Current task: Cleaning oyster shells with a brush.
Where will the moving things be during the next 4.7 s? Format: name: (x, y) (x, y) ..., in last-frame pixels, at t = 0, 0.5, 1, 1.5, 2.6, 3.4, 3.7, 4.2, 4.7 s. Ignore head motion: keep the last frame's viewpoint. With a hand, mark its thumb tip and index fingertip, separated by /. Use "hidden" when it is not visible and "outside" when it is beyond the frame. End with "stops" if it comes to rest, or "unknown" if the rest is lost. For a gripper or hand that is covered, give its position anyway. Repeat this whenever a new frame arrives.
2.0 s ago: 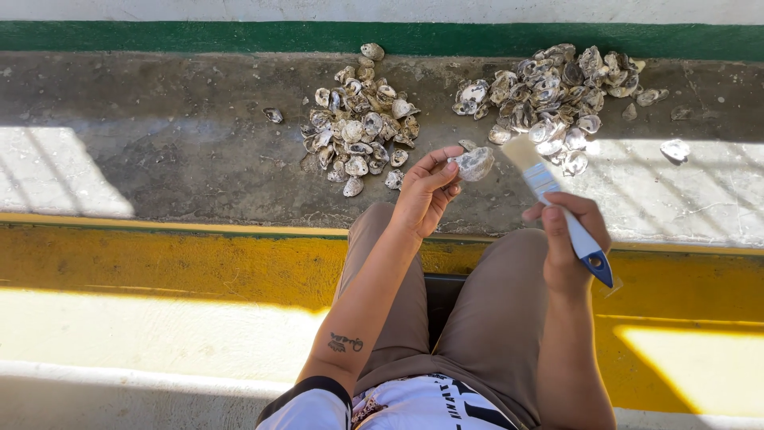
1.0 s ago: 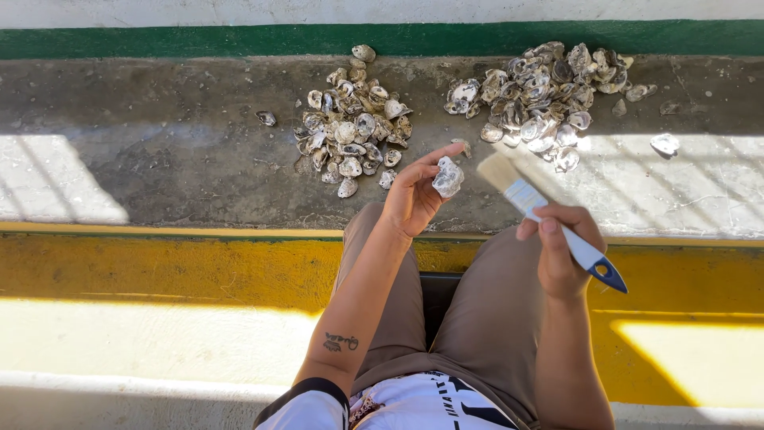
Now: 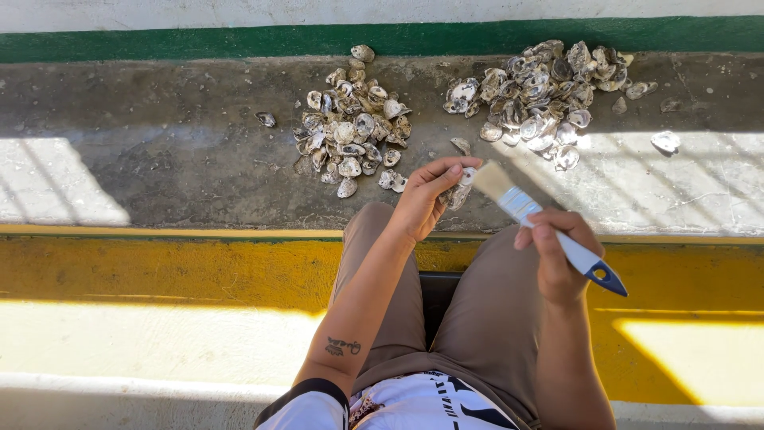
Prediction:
white and blue paintbrush: (547, 227) (548, 221) (549, 217) (546, 229) (525, 225) (534, 230) (516, 221) (530, 220) (530, 217)
small grey-white oyster shell: (461, 188) (461, 178) (468, 176) (464, 183) (455, 186) (456, 171) (456, 183) stops
left hand: (459, 167)/(473, 162) (471, 196)/(472, 150) (469, 191)/(457, 138) (458, 191)/(467, 143) (452, 192)/(456, 147) (441, 171)/(440, 148) (441, 171)/(451, 157) stops
right hand: (539, 224)/(533, 218) (538, 217)/(537, 212) (540, 213)/(537, 208) (541, 223)/(534, 216) (514, 219)/(512, 212) (530, 231)/(528, 217) (497, 226)/(497, 214) (510, 220)/(512, 211) (513, 220)/(514, 211)

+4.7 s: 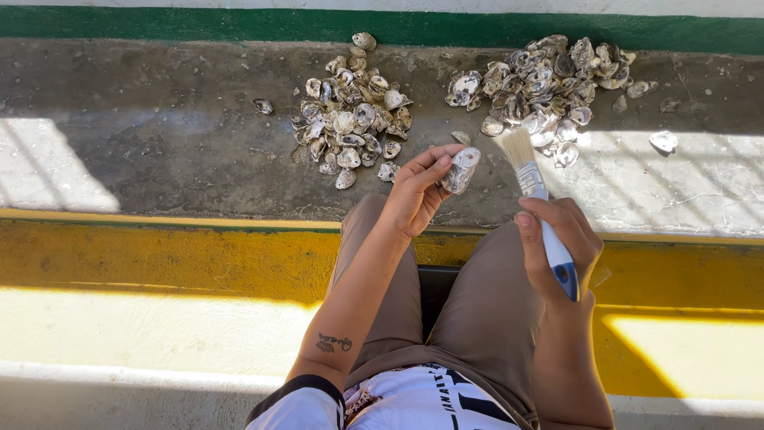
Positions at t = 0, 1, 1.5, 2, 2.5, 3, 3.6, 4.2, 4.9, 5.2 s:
white and blue paintbrush: (541, 213) (515, 228) (509, 217) (496, 215) (592, 155) (558, 168) (535, 162) (482, 233) (497, 232) (492, 231)
small grey-white oyster shell: (461, 171) (462, 172) (428, 178) (380, 145) stops
round oyster shell with dark purple spot: (566, 154) (566, 154) (566, 154) (566, 154) (566, 154) (537, 160) (491, 169) (463, 189) stops
left hand: (446, 158)/(460, 148) (448, 163)/(457, 150) (417, 171)/(414, 157) (362, 150)/(368, 143) (389, 169)/(401, 163) (398, 172)/(407, 168) (474, 180)/(472, 156) (459, 210)/(460, 172) (461, 210)/(457, 173) (462, 211)/(463, 170)
right hand: (523, 215)/(524, 206) (502, 230)/(504, 220) (497, 215)/(498, 208) (484, 215)/(479, 204) (569, 160)/(587, 147) (536, 173)/(555, 163) (509, 173)/(525, 167) (468, 236)/(469, 243) (480, 236)/(480, 237) (473, 235)/(479, 233)

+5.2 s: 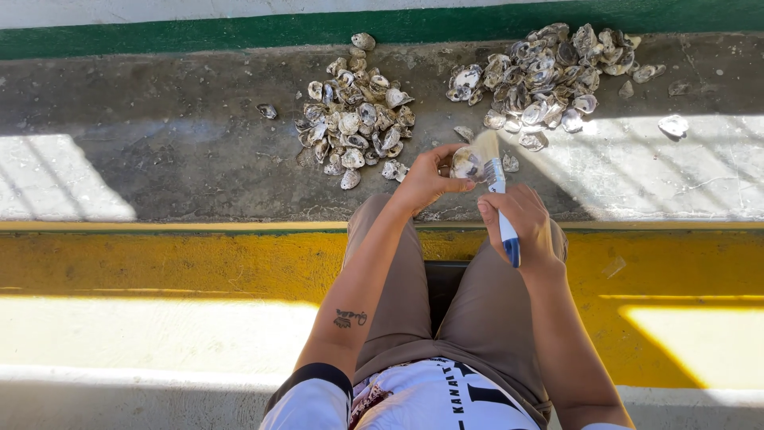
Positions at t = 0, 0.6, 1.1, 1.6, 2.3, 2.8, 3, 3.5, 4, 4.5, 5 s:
white and blue paintbrush: (499, 197) (493, 201) (498, 192) (508, 180) (522, 184) (489, 187) (515, 171) (522, 179) (521, 184) (506, 195) (486, 204)
round oyster shell with dark purple spot: (469, 165) (476, 159) (467, 149) (456, 146) (438, 128) (459, 140) (462, 143) (450, 148) (459, 144) (459, 146) (470, 150)
left hand: (471, 187)/(470, 148) (476, 184)/(474, 140) (472, 169)/(460, 138) (462, 166)/(449, 136) (449, 153)/(430, 118) (464, 164)/(451, 132) (470, 166)/(456, 135) (469, 165)/(454, 134) (473, 163)/(459, 131) (476, 165)/(463, 138) (480, 171)/(472, 146)
right hand: (481, 202)/(486, 201) (478, 205)/(479, 208) (486, 190)/(483, 192) (493, 179)/(492, 178) (509, 179)/(518, 167) (468, 185)/(477, 166) (498, 166)/(512, 149) (499, 176)/(512, 158) (507, 172)/(517, 160) (493, 187)/(498, 179) (471, 198)/(473, 191)

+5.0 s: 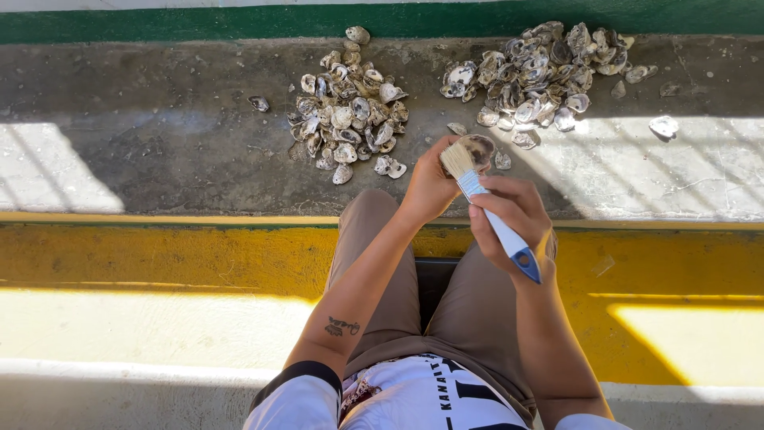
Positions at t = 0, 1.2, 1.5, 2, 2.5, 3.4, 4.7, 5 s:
white and blue paintbrush: (488, 210) (508, 208) (488, 215) (498, 206) (509, 206) (520, 205) (548, 188) (496, 222)
round oyster shell with dark purple spot: (473, 153) (476, 154) (474, 151) (471, 154) (474, 166) (475, 170) (486, 161) (471, 144)
left hand: (482, 174)/(474, 147) (456, 139)/(481, 136) (453, 139)/(475, 133) (446, 140)/(469, 137) (451, 145)/(475, 143) (455, 151)/(477, 143) (470, 165)/(475, 155) (449, 151)/(461, 152)
right hand: (474, 204)/(475, 197) (499, 203)/(493, 195) (475, 213)/(469, 208) (483, 204)/(480, 201) (489, 203)/(489, 199) (505, 193)/(510, 186) (535, 178)/(538, 175) (480, 211)/(485, 212)

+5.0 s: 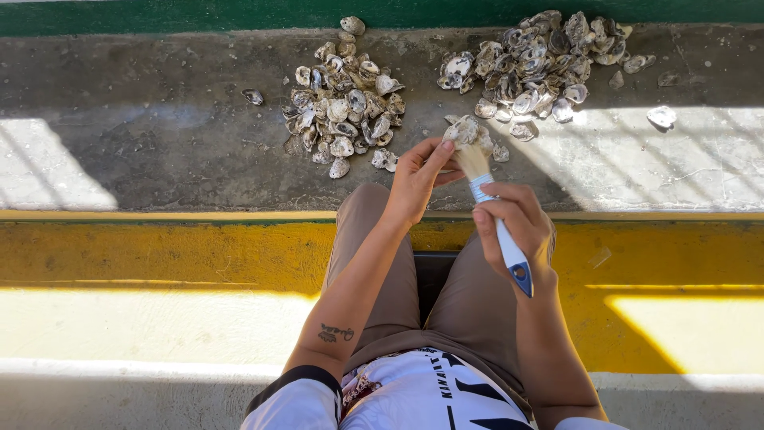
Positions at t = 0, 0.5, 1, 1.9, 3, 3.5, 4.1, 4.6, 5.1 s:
white and blue paintbrush: (493, 217) (503, 208) (514, 202) (516, 209) (535, 204) (534, 207) (513, 217) (517, 221) (506, 237)
round oyster shell with dark purple spot: (468, 139) (463, 142) (461, 146) (465, 148) (463, 147) (450, 133) (455, 137) (457, 140) (462, 146)
left hand: (446, 145)/(458, 146) (440, 142)/(452, 144) (444, 145)/(452, 145) (449, 149)/(456, 146) (461, 174)/(454, 151) (431, 145)/(432, 145) (435, 148)/(435, 154) (438, 153)/(443, 156) (447, 162)/(453, 150)
right hand: (477, 207)/(482, 208) (484, 202)/(488, 200) (495, 192)/(501, 190) (497, 197)/(502, 198) (519, 185)/(522, 183) (523, 187)/(526, 184) (497, 206)/(503, 203) (502, 207)/(507, 204) (491, 223)/(497, 222)

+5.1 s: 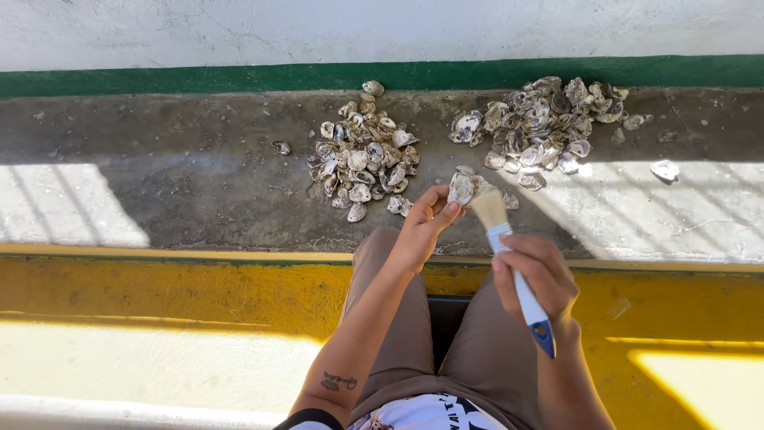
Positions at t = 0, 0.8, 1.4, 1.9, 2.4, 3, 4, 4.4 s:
white and blue paintbrush: (511, 269) (536, 255) (520, 258) (517, 263) (500, 270) (525, 255) (534, 255) (504, 287)
round oyster shell with dark purple spot: (469, 190) (468, 186) (470, 195) (465, 195) (467, 189) (470, 199) (467, 216) (468, 216)
left hand: (456, 204)/(462, 193) (455, 201)/(456, 185) (468, 210)/(465, 192) (466, 211)/(467, 197) (442, 203)/(454, 199) (451, 207)/(460, 200) (450, 207)/(462, 198) (476, 240)/(464, 193)
right hand: (496, 257)/(502, 255) (521, 238)/(530, 237) (499, 245)/(512, 243) (496, 254)/(508, 251) (481, 263)/(489, 261) (509, 242)/(516, 238) (517, 241)/(524, 237) (483, 277)/(490, 273)

